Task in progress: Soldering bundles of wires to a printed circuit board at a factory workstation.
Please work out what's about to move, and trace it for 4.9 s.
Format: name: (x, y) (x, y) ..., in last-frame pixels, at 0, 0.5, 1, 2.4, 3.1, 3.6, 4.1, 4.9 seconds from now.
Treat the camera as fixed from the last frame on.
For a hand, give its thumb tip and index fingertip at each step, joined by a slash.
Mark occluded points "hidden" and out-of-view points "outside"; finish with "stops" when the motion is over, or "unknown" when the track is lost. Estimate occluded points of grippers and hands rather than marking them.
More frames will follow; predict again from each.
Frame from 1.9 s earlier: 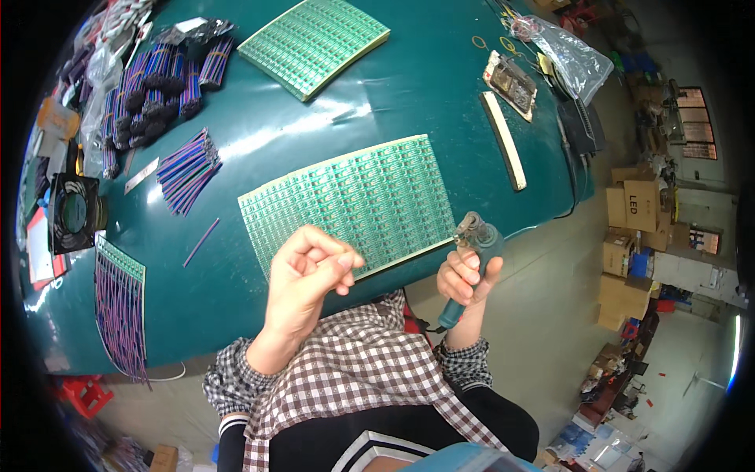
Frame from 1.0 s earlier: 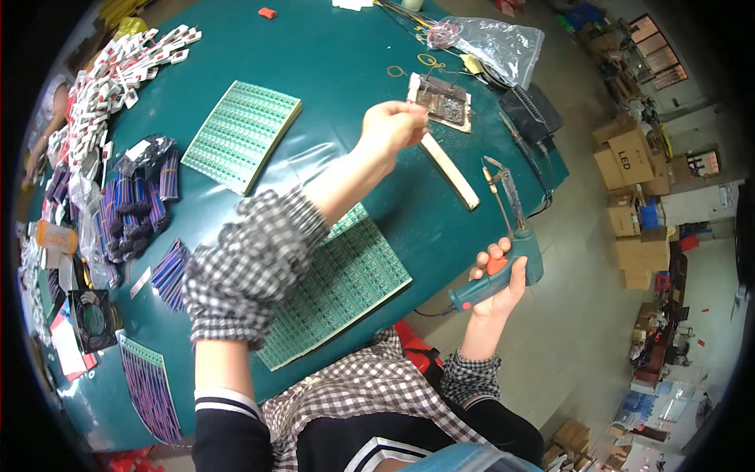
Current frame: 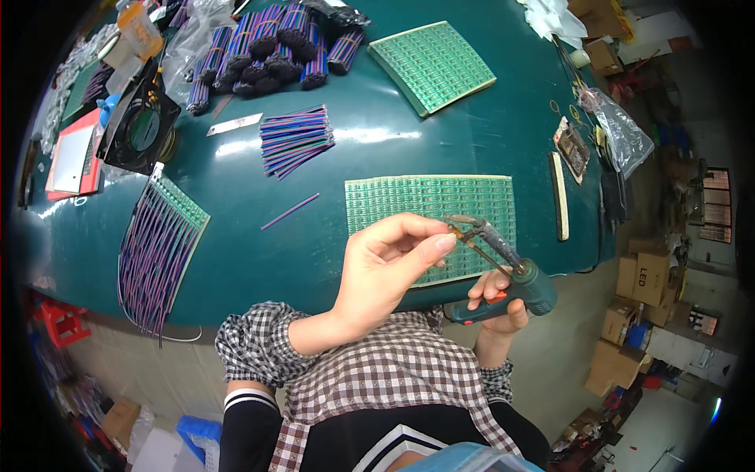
teal soldering gun with orange trigger: (524, 283) (503, 272) (495, 255) (503, 254) (507, 251) (601, 239) (598, 221) (614, 215)
single multicolored ribbon wire: (290, 211) (290, 211) (299, 207) (302, 208) (305, 211) (283, 219) (268, 224) (265, 226)
left hand: (443, 246)/(445, 233) (405, 238)/(411, 222) (302, 215)/(298, 201) (305, 207)/(299, 201) (308, 212)/(303, 205) (285, 223)/(281, 217) (269, 229)/(264, 221) (267, 231)/(263, 223)
right hand: (521, 309)/(496, 279) (505, 296)/(476, 271) (487, 276)/(472, 250) (523, 260)/(491, 258) (529, 255)/(506, 256) (593, 240)/(607, 229) (605, 225)/(604, 204) (598, 214)/(601, 205)

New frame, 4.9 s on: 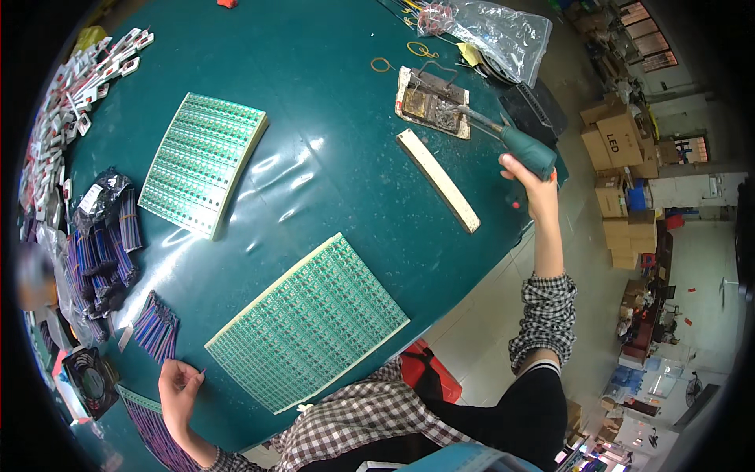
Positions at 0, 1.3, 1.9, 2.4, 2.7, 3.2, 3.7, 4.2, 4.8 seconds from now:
teal soldering gun with orange trigger: (526, 151) (519, 165) (522, 165) (536, 250) (510, 287) (651, 298) (526, 326) (339, 329) (336, 331)
single multicolored ribbon wire: (195, 378) (194, 378) (195, 375) (196, 371) (199, 369) (204, 368) (191, 357) (197, 360) (200, 362)
left hand: (198, 380)/(191, 379) (199, 381)/(192, 381) (198, 375)/(189, 375) (203, 371)/(196, 371) (205, 369)/(198, 369) (205, 362)/(198, 364) (194, 356)/(190, 351) (198, 359)/(196, 355) (202, 361)/(198, 358)
right hand: (501, 164)/(503, 146) (496, 168)/(500, 158) (508, 171)/(514, 161) (548, 249)/(520, 246) (530, 287)/(493, 297) (669, 305)/(659, 271) unknown

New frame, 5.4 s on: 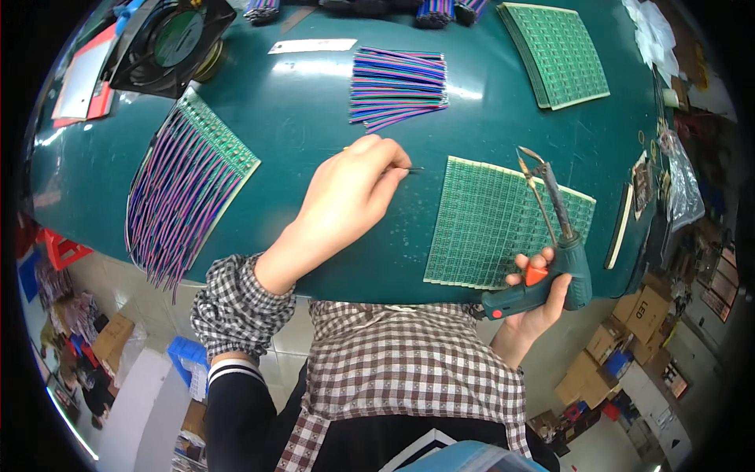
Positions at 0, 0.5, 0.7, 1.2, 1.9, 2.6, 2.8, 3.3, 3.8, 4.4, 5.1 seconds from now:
teal soldering gun with orange trigger: (565, 264) (560, 263) (564, 259) (564, 263) (551, 276) (550, 273) (551, 275) (551, 274) (551, 272) (536, 279) (530, 278)
single multicolored ribbon wire: (393, 170) (424, 174) (421, 173) (415, 173) (407, 172) (404, 171) (405, 167) (410, 165) (416, 161) (419, 166) (422, 165)
left hand: (397, 173)/(399, 167) (424, 192)/(440, 183) (431, 236)/(438, 225) (421, 182)/(432, 169) (401, 185)/(427, 170) (405, 175)/(414, 164) (398, 179)/(410, 164) (401, 183)/(406, 164) (411, 180)/(420, 161) (415, 184)/(429, 163) (423, 184)/(431, 168)
right hand: (570, 279)/(546, 248) (562, 278)/(540, 248) (566, 274)/(544, 244) (565, 279)/(547, 251) (550, 292)/(532, 261) (545, 288)/(530, 260) (548, 289)/(530, 259) (551, 289)/(534, 260) (549, 287)/(536, 256) (522, 295)/(519, 263) (514, 294)/(511, 261)

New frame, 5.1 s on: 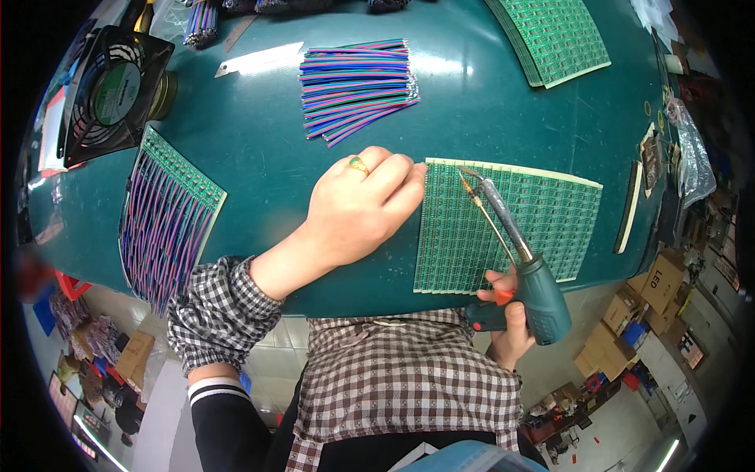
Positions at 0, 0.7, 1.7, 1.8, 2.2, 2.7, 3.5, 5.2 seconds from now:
teal soldering gun with orange trigger: (532, 284) (524, 279) (520, 276) (520, 277) (518, 277) (516, 274) (521, 275) (512, 271)
right hand: (513, 306)/(512, 263) (500, 303)/(502, 270) (494, 299)/(502, 261) (495, 299)/(503, 260) (490, 298)/(499, 262) (482, 297)/(493, 273) (494, 297)/(503, 261) (482, 294)/(492, 259)

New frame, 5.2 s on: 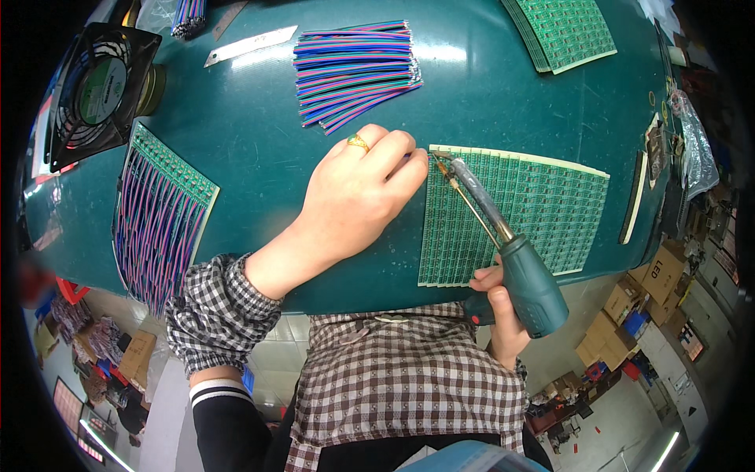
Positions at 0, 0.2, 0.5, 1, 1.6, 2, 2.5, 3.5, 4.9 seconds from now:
teal soldering gun with orange trigger: (521, 265) (521, 266) (521, 265) (527, 270) (588, 290) (641, 265) (643, 230) (657, 232) (657, 232)
single multicolored ribbon wire: hidden (404, 159) (403, 158) (393, 152) (382, 145) (331, 152) (308, 168) stops
right hand: (489, 288)/(499, 251) (489, 289)/(497, 253) (488, 289)/(498, 253) (494, 293)/(503, 254) (586, 310)/(566, 265) (654, 269)/(649, 253) (656, 227)/(649, 213) (432, 205)/(416, 165) (445, 190)/(438, 150)

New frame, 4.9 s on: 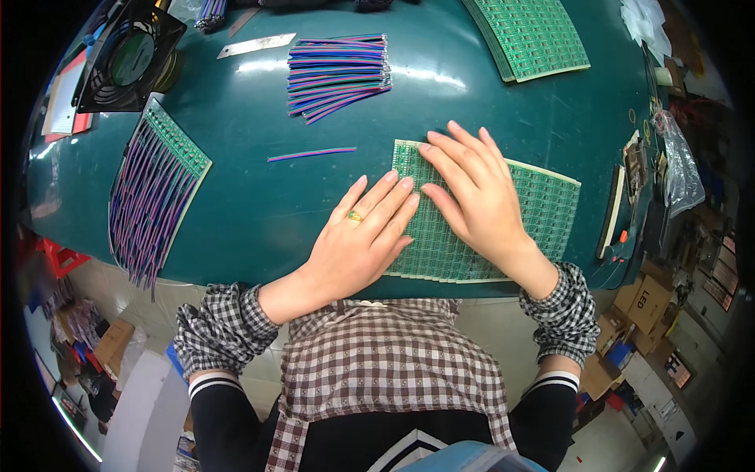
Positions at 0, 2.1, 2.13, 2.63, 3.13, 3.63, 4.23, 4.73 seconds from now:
left hand: (399, 242)/(416, 201) (409, 244)/(425, 201) (408, 244)/(425, 201) (414, 252)/(424, 209) (415, 252)/(424, 208) (425, 260)/(435, 211) (426, 259)/(438, 211) (429, 256)/(447, 211)
right hand: (430, 187)/(426, 149) (435, 185)/(444, 141) (434, 186)/(444, 141) (435, 185)/(443, 142) (437, 186)/(448, 142) (445, 185)/(460, 145) (454, 187)/(469, 144) (457, 189)/(473, 150)

